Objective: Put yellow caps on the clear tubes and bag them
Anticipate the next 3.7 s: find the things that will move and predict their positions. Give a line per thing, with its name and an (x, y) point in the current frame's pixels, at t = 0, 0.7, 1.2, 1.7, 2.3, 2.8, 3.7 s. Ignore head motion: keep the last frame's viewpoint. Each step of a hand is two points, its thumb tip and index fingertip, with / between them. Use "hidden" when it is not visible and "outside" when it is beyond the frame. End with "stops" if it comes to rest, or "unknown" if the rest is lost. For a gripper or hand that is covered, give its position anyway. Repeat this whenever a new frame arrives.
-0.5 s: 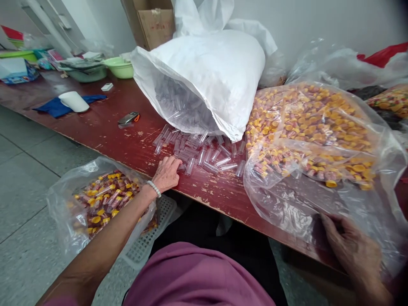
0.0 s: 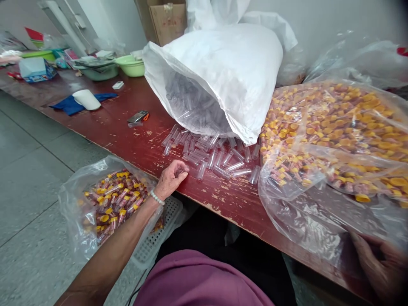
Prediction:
bunch of clear plastic tubes: (180, 171) (212, 214) (222, 195) (201, 189) (193, 179) (215, 190) (211, 183)
left hand: (186, 173)/(185, 169) (216, 219)/(223, 214) (202, 173)/(200, 166) (207, 195)/(209, 179) (203, 182)/(201, 168) (224, 201)/(220, 175) (226, 192)/(217, 177)

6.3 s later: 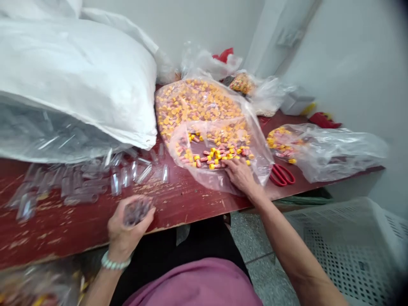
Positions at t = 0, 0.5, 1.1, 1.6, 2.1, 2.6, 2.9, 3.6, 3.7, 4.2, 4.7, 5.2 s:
bunch of clear plastic tubes: (136, 212) (139, 212) (140, 211) (135, 211) (138, 211) (136, 213) (137, 213) (143, 209) stops
yellow cap with pink insert: hidden (226, 155) (149, 198) (150, 201) (152, 201) (153, 200) (154, 200) stops
yellow cap with pink insert: hidden hidden hidden hidden (213, 157) (136, 202) (139, 203) (147, 199) stops
yellow cap with pink insert: hidden hidden hidden hidden hidden hidden hidden (218, 158) (206, 163) (144, 211) (146, 210) (148, 210)
yellow cap with pink insert: hidden hidden hidden hidden hidden hidden hidden hidden hidden hidden (207, 156) (193, 166)
right hand: (228, 168)/(223, 163) (225, 158)/(224, 152) (152, 202)/(148, 200) (187, 184)/(182, 177) (210, 160)/(210, 154) (142, 209)/(136, 205) (142, 219)/(137, 203) (216, 159)/(217, 154) (203, 169)/(204, 158) (156, 210)/(136, 209) (208, 159)/(208, 157) (191, 167)/(189, 162)

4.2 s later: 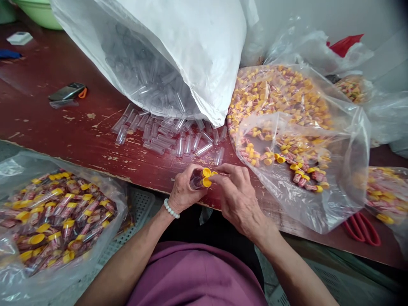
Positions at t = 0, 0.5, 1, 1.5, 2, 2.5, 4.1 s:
bunch of clear plastic tubes: (200, 178) (201, 177) (202, 178) (202, 179) (201, 179) (212, 183) (216, 179)
yellow cap with pink insert: (207, 182) (204, 181) (205, 182) (206, 182) (206, 183) (215, 188) (218, 184)
yellow cap with pink insert: hidden (279, 158) (279, 164) (200, 173) (200, 173) (212, 178) (248, 160)
left hand: (208, 185)/(205, 172) (208, 184)/(203, 170) (208, 184)/(204, 171) (207, 185)/(206, 172) (207, 185)/(205, 172) (213, 184)/(214, 177) (211, 183)/(220, 162)
right hand: (222, 187)/(206, 177) (280, 162)/(279, 159) (278, 164)/(274, 157) (217, 173)/(202, 168) unknown

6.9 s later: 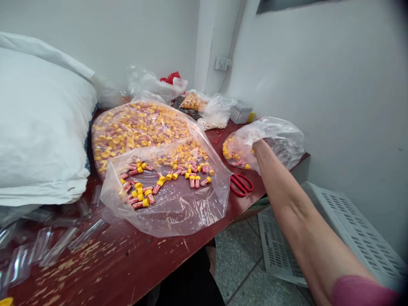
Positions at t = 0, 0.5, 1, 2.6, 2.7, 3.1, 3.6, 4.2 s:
yellow cap with pink insert: hidden hidden (57, 287) (73, 282) (71, 281) hidden hidden hidden
yellow cap with pink insert: hidden hidden (33, 295) (55, 286) (54, 285) hidden hidden hidden
yellow cap with pink insert: hidden hidden hidden (154, 187) (140, 200) outside outside hidden

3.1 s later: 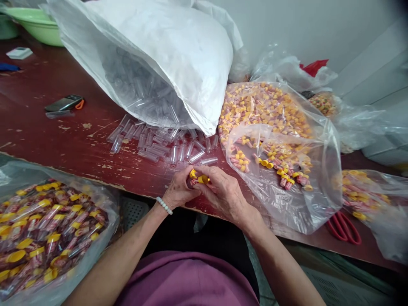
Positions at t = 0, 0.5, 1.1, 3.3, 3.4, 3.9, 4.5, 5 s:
bunch of clear plastic tubes: (196, 179) (195, 178) (184, 191) hidden hidden hidden hidden hidden
yellow cap with pink insert: (203, 179) (192, 182) hidden hidden hidden hidden hidden hidden
left hand: (202, 185)/(198, 177) (202, 186)/(202, 173) (195, 206)/(191, 193) (62, 197)/(65, 190) (59, 194)/(57, 189) (26, 201)/(22, 194) (29, 184)/(31, 175) (143, 160)/(158, 152)
right hand: (199, 186)/(192, 170) (205, 190)/(191, 181) (179, 200)/(175, 184) (168, 206)/(165, 197) (168, 206)/(165, 197) (168, 206)/(165, 198) (201, 174)/(200, 162) (209, 169)/(208, 163)

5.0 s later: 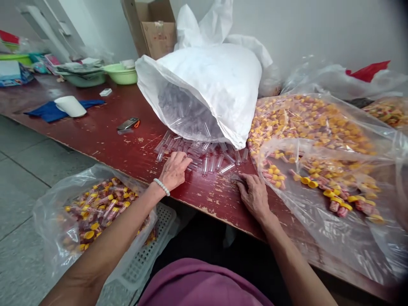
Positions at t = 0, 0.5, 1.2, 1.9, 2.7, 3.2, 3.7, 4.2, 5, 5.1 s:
bunch of clear plastic tubes: (190, 162) (198, 160) (195, 169) (188, 174) (202, 179) (199, 182) (209, 186) (216, 190) stops
left hand: (182, 168)/(194, 162) (184, 166)/(199, 157) (188, 174)/(196, 164) (179, 184)/(186, 164) (188, 181)/(197, 175) (204, 189)/(205, 173) (214, 194)/(217, 181) (220, 196)/(222, 182) (228, 197)/(221, 182) (228, 198)/(221, 182)
right hand: (240, 181)/(239, 175) (243, 184)/(240, 174) (232, 188)/(230, 176) (223, 186)/(223, 172) (214, 189)/(214, 182) (204, 189)/(202, 186) (232, 189)/(226, 179) (224, 205)/(224, 173) (357, 207)/(346, 200) (347, 206)/(337, 203)

